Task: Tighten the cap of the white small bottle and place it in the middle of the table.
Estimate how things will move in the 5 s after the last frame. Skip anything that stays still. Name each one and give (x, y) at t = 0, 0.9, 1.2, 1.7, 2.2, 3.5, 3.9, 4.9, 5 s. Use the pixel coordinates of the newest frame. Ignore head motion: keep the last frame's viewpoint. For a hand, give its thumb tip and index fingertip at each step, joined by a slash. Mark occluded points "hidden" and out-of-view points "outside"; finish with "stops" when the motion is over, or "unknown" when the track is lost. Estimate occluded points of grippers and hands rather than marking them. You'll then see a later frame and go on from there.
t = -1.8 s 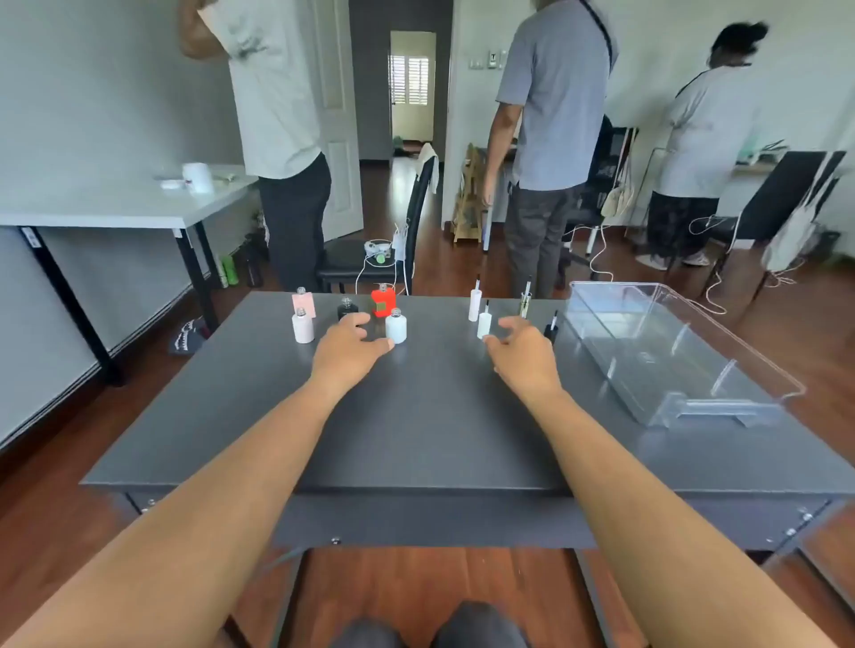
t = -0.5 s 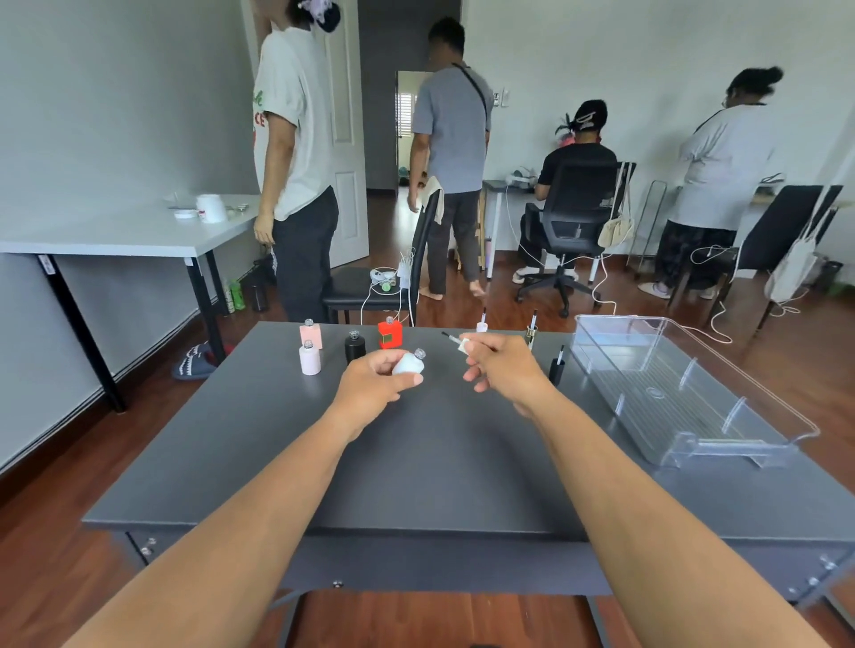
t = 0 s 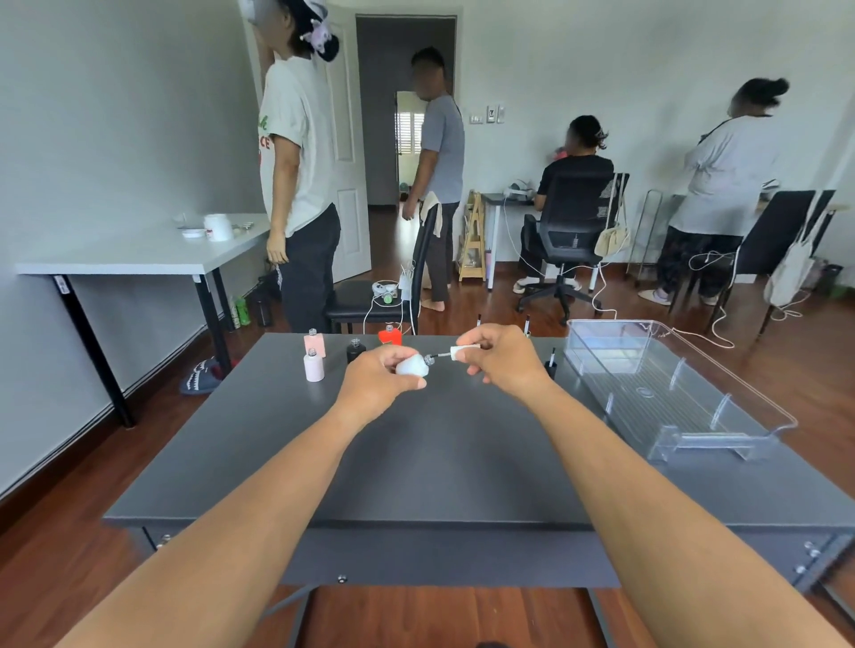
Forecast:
white nail polish bottle: (413, 366) (435, 349) (441, 351) (444, 364) (454, 364) (431, 359) (428, 359) (440, 374) (443, 375)
left hand: (425, 383)/(420, 356) (446, 365)/(444, 343) (451, 362)/(450, 343) (452, 377)/(446, 357) (463, 378)/(456, 357) (441, 372)/(435, 351) (436, 372)/(430, 352) (446, 381)/(448, 371) (447, 382)/(450, 374)
right hand: (458, 352)/(459, 348) (465, 330)/(469, 344) (467, 305)/(481, 344) (464, 328)/(480, 356) (476, 349)/(479, 356) (453, 334)/(461, 350) (453, 349)/(455, 339) (455, 353)/(452, 352) (458, 352)/(454, 356)

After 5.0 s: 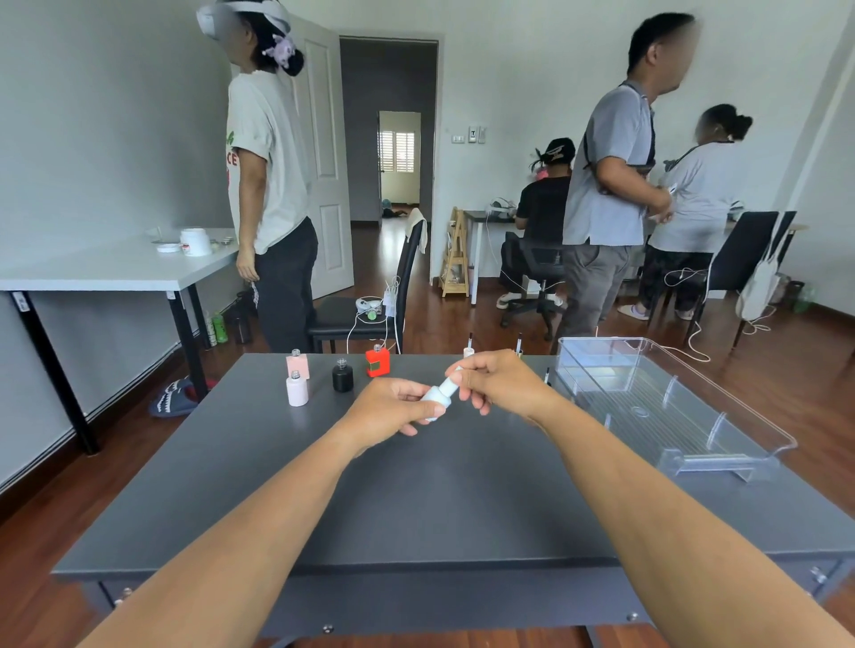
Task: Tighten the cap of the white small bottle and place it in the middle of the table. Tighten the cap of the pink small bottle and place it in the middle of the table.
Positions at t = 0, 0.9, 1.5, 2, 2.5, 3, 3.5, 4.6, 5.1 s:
white nail polish bottle: (436, 398) (437, 400) (436, 402) (437, 409) (437, 417) stops
pink square nail polish bottle: (297, 365) (297, 365) (297, 365) (297, 365) (297, 365) (297, 365) (298, 365) (381, 339) (403, 364)
pink brush cap: (515, 393) (515, 393) (515, 393) (515, 393) hidden hidden hidden (466, 323) (453, 357)
left hand: (440, 406)/(443, 397) (446, 412)/(442, 399) (447, 415)/(439, 398) (446, 426)/(438, 413) (420, 407)/(414, 381) (308, 338)/(280, 312) (298, 374)/(297, 357) (382, 349)/(387, 329) (404, 379)/(413, 361)
right hand: (452, 374)/(447, 378) (447, 369)/(441, 374) (438, 372)/(435, 379) (431, 390)/(434, 382) (481, 357)/(484, 370) (502, 386)/(518, 388) (508, 385)/(510, 400) (461, 322)/(455, 318) (442, 353)/(450, 350)

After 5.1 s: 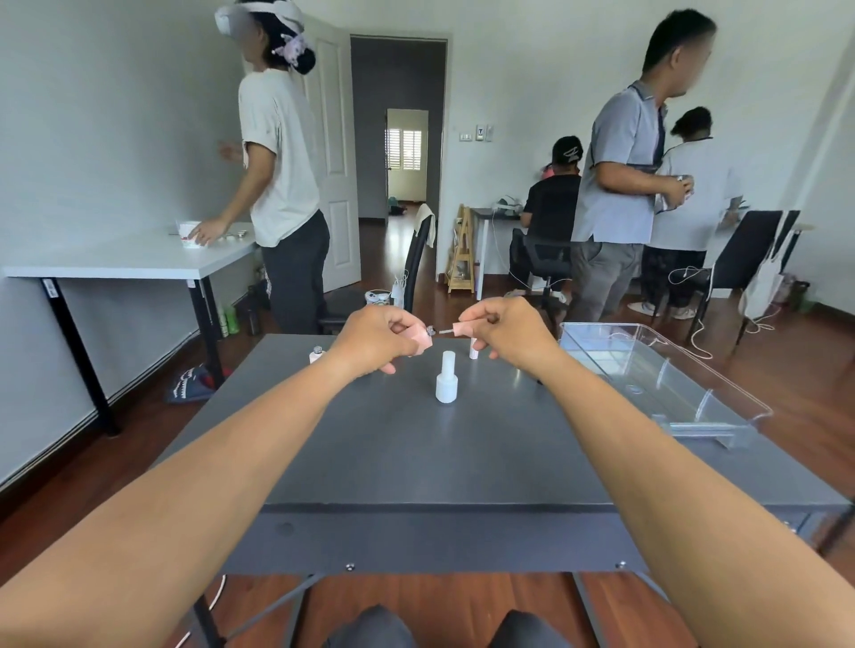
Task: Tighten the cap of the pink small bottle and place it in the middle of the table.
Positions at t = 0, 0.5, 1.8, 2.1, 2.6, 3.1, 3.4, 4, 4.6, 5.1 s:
pink square nail polish bottle: (418, 337) (412, 338) (422, 342) (424, 343) (427, 344) (429, 349) stops
pink brush cap: (464, 329) (460, 321) (448, 330) (447, 332) (447, 330) (450, 334) stops
right hand: (453, 327)/(460, 324) (458, 317)/(456, 317) (460, 328)/(454, 319) (458, 320)/(451, 322) (450, 308)/(463, 333) (459, 337)/(455, 329) (441, 311)/(458, 341) (441, 326)/(454, 333) (445, 314)/(458, 342) (462, 328)/(457, 338)

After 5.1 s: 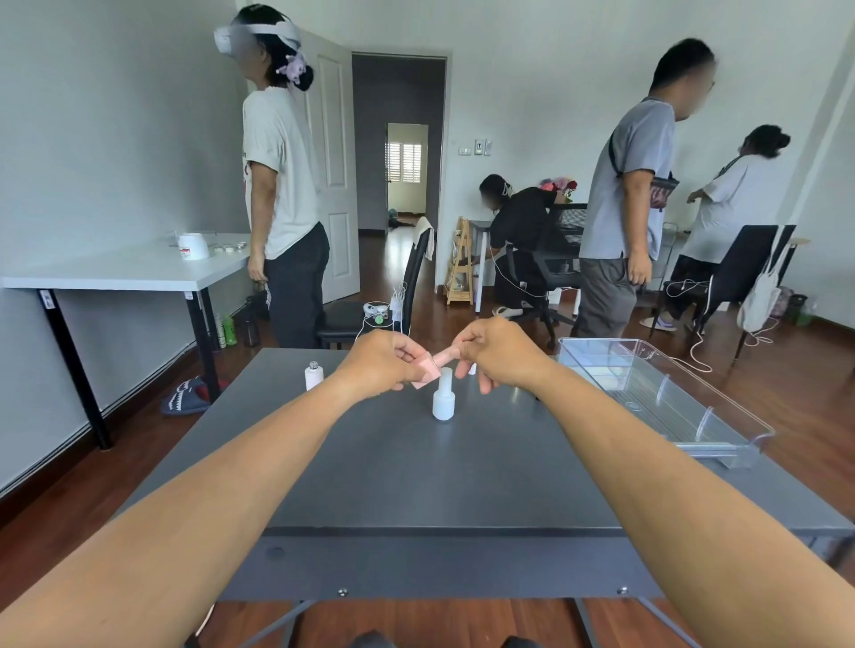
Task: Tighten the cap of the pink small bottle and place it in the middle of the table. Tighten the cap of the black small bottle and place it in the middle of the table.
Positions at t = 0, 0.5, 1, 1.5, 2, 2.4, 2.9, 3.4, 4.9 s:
pink square nail polish bottle: (425, 371) (432, 379) (427, 381) (430, 387) (426, 386) (423, 395) (410, 403) stops
pink brush cap: (445, 355) (449, 359) (447, 361) (447, 370) (444, 369) (439, 374) (416, 375) stops
black nail polish bottle: hidden hidden hidden (355, 367) (355, 367) (355, 367) (355, 367) (355, 367) (373, 336)
black brush cap: hidden hidden hidden hidden hidden (543, 382) (543, 382) (543, 382) (519, 372)
left hand: (424, 378)/(426, 362) (435, 383)/(437, 371) (428, 384)/(434, 374) (432, 389)/(435, 377) (429, 386)/(429, 380) (422, 397)/(428, 382) (407, 408)/(408, 395) (410, 410)/(409, 395) (385, 340)/(372, 326)
right hand: (459, 345)/(454, 355) (455, 348)/(447, 351) (454, 355)/(440, 351) (460, 361)/(446, 370) (446, 364)/(442, 367) (454, 365)/(441, 361) (470, 352)/(460, 357) (529, 392)/(561, 379) (509, 370)/(518, 383)

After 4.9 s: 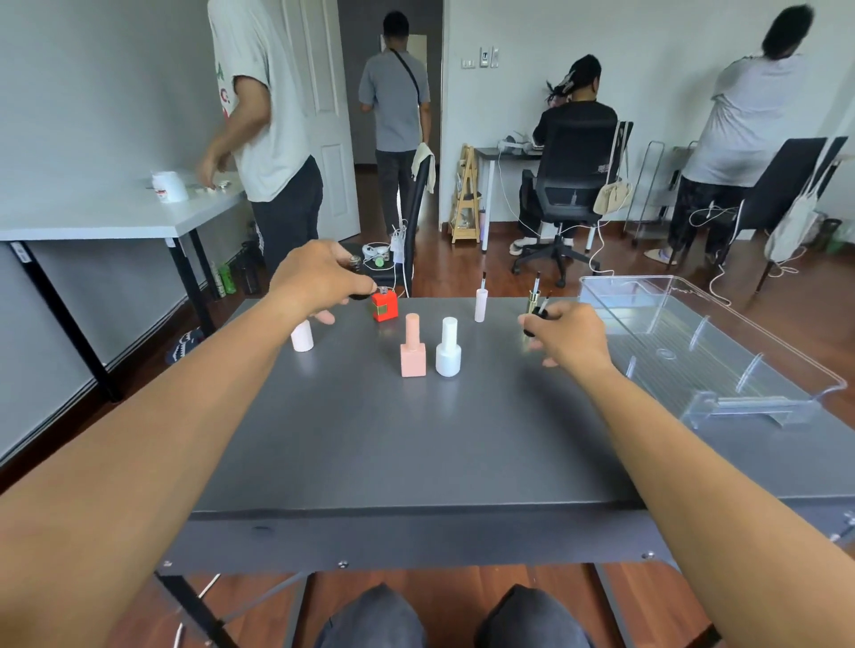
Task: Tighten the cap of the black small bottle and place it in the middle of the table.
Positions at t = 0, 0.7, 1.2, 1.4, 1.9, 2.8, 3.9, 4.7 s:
black nail polish bottle: (361, 283) (388, 296) (391, 307) (392, 310) (395, 312) (411, 312) (412, 303) (416, 306)
black brush cap: (537, 321) (455, 286) (449, 292) (448, 292) (449, 293) (437, 301) (440, 287) (440, 295)
left hand: (376, 288)/(360, 271) (399, 320)/(390, 283) (400, 329)/(399, 291) (402, 331)/(402, 295) (402, 335)/(401, 299) (421, 332)/(422, 298) (420, 322)/(423, 289) (424, 326)/(427, 292)
right hand: (524, 318)/(535, 332) (461, 280)/(463, 280) (460, 270)/(446, 271) (457, 271)/(442, 271) (459, 276)/(443, 276) (433, 277)/(453, 294) (447, 291)/(450, 275) (443, 271)/(458, 302)

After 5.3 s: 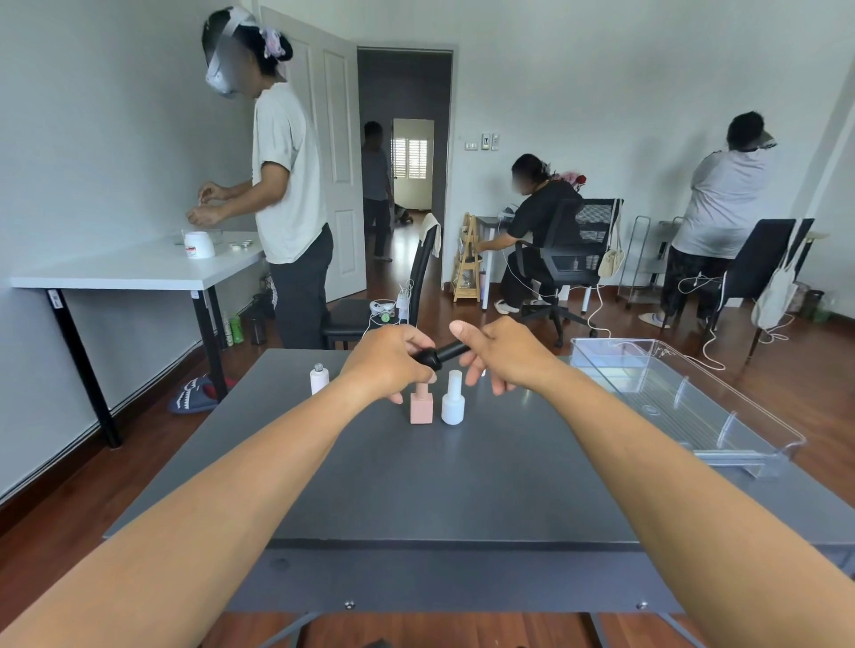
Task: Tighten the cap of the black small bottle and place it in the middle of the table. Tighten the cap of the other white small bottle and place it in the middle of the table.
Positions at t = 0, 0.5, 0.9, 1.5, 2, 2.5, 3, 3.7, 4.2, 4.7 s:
black nail polish bottle: (426, 359) (424, 360) (429, 364) (432, 385) (432, 392) (436, 391) (436, 391) (389, 404) (391, 408) (391, 410)
black brush cap: (452, 350) (446, 351) (453, 355) (458, 377) (452, 388) (458, 384) (458, 382) (391, 380) stops
left hand: (434, 378)/(436, 348) (432, 379)/(435, 348) (437, 382)/(440, 357) (441, 402)/(448, 386) (435, 407)/(443, 399) (440, 405)/(445, 397) (446, 405)/(445, 391) (396, 417)/(394, 401) (395, 417)/(394, 395) (345, 388)/(308, 363)
right hand: (450, 325)/(462, 357) (448, 340)/(459, 354) (458, 352)/(453, 352) (457, 374)/(451, 380) (457, 379)/(450, 385) (459, 378)/(451, 383) (458, 374)/(452, 381) (507, 362)/(498, 371) (474, 362)/(495, 349) (468, 360)/(484, 353)

